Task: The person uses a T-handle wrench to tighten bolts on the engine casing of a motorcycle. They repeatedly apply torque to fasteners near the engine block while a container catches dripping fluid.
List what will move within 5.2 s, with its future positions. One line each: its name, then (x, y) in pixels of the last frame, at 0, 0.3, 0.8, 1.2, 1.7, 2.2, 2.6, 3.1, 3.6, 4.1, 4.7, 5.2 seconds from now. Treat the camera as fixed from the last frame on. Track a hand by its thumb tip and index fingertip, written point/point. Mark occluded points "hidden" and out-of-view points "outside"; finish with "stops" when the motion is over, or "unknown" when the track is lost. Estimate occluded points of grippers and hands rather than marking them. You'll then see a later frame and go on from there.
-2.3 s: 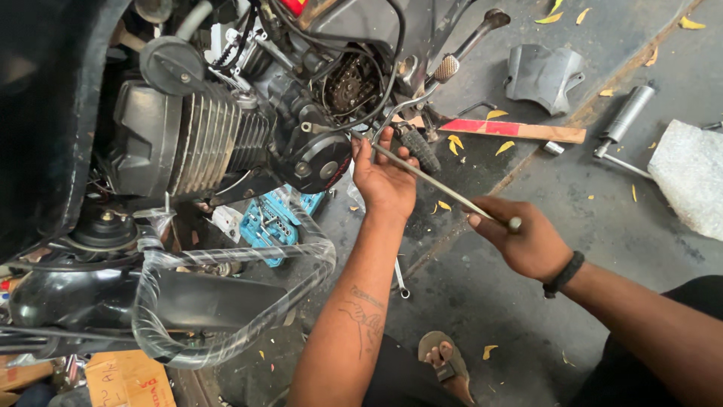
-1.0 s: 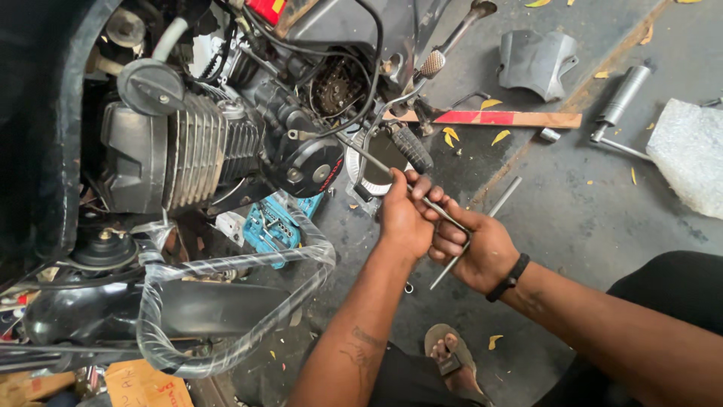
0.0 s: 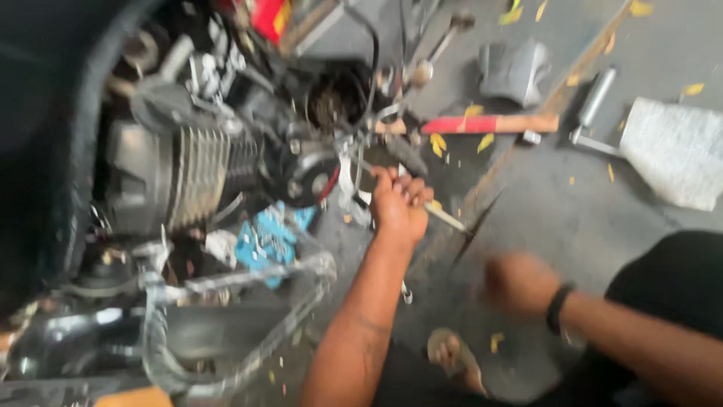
metal T-handle wrench: (420, 202) (415, 196) (416, 186) (413, 192) (420, 190) (410, 206) (416, 199) (410, 206) (420, 210) (416, 222) (405, 220) (395, 208)
left hand: (373, 162)/(394, 174) (364, 160)/(387, 170) (366, 151)/(386, 164) (356, 158)/(376, 165) (360, 156)/(378, 163) (379, 158)/(369, 164) (371, 154)/(373, 171) (393, 180)/(409, 191) (390, 180)/(408, 190) (395, 205)/(406, 207) (384, 203)/(394, 206) (389, 199)/(395, 205)
right hand: (485, 288)/(458, 241) (494, 257)/(485, 248) (491, 232)/(504, 216) (478, 250)/(484, 226) (484, 301)/(450, 259) (489, 279)/(477, 242) (465, 251)/(471, 229) (471, 255)/(482, 245) (470, 255)/(488, 248) (466, 250)/(491, 250) (455, 254)/(469, 262) (465, 257)/(449, 237)

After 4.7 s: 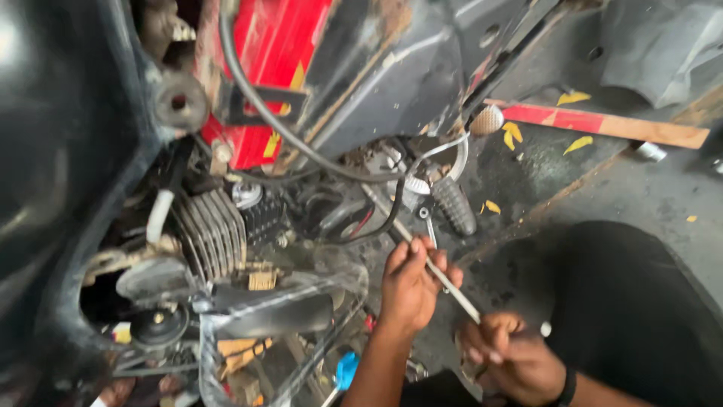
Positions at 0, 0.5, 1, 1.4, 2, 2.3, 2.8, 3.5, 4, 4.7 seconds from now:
metal T-handle wrench: (436, 271) (428, 247) (429, 253) (428, 262) (433, 256) (434, 257) (433, 257) (425, 251) (425, 253) (433, 252)
left hand: (415, 243)/(428, 244) (425, 228)/(432, 235) (412, 233)/(426, 234) (410, 224)/(418, 228) (410, 225)/(420, 236) (409, 228)/(420, 233) (403, 232)/(422, 226) (575, 325)/(520, 325) (532, 345)/(518, 318) (516, 359)/(515, 319)
right hand: (482, 341)/(498, 345) (495, 342)/(481, 321) (477, 317)/(477, 313) (452, 316)/(447, 293) (478, 327)/(476, 286) (473, 316)/(466, 277) (477, 316)/(471, 278) (470, 335)/(461, 297) (468, 341)/(456, 300) (485, 321)/(475, 281)

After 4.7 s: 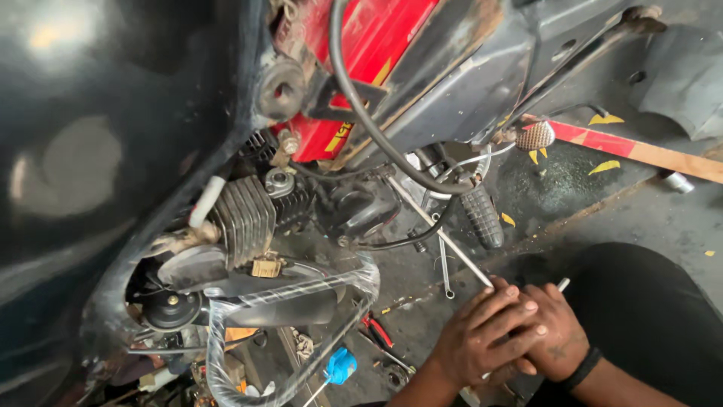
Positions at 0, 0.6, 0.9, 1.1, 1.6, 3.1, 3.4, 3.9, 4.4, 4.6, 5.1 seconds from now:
left hand: (539, 368)/(541, 329) (578, 324)/(552, 326) (579, 345)/(557, 326) (527, 371)/(532, 335) (585, 330)/(533, 334) (551, 362)/(543, 331) (578, 325)/(543, 323) (541, 363)/(545, 334) (537, 361)/(551, 330) (547, 366)/(547, 339) (591, 344)/(561, 338)
right hand: (502, 328)/(496, 286) (492, 352)/(480, 316) (499, 354)/(488, 321) (505, 345)/(493, 317) (498, 323)/(473, 298) (489, 341)/(480, 315) (496, 336)/(485, 310) (505, 329)/(492, 303) (527, 372)/(492, 316) (498, 368)/(478, 323) (506, 357)/(488, 323)

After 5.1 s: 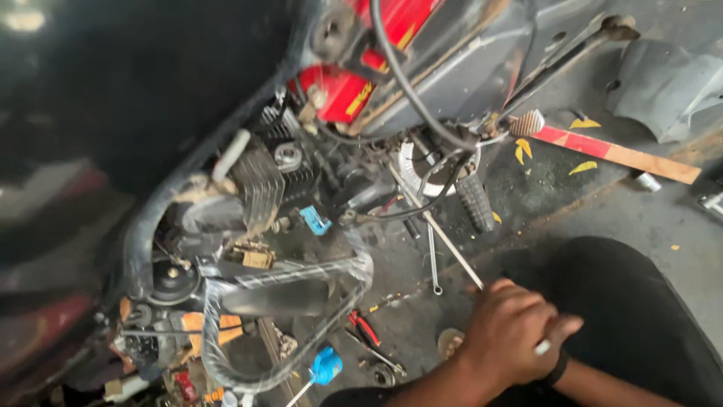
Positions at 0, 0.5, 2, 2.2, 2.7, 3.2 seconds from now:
metal T-handle wrench: (450, 245) (449, 241) (448, 235) stops
left hand: (573, 317)/(545, 316) (512, 355)/(518, 311) (520, 337)/(524, 299) (514, 338)/(514, 294) (552, 320)/(538, 323) (553, 318)/(536, 322)
right hand: (494, 339)/(476, 308) (493, 323)/(485, 299) (489, 318)/(485, 298) (496, 316)/(488, 302) (505, 313)/(484, 287) (514, 312)/(482, 281)

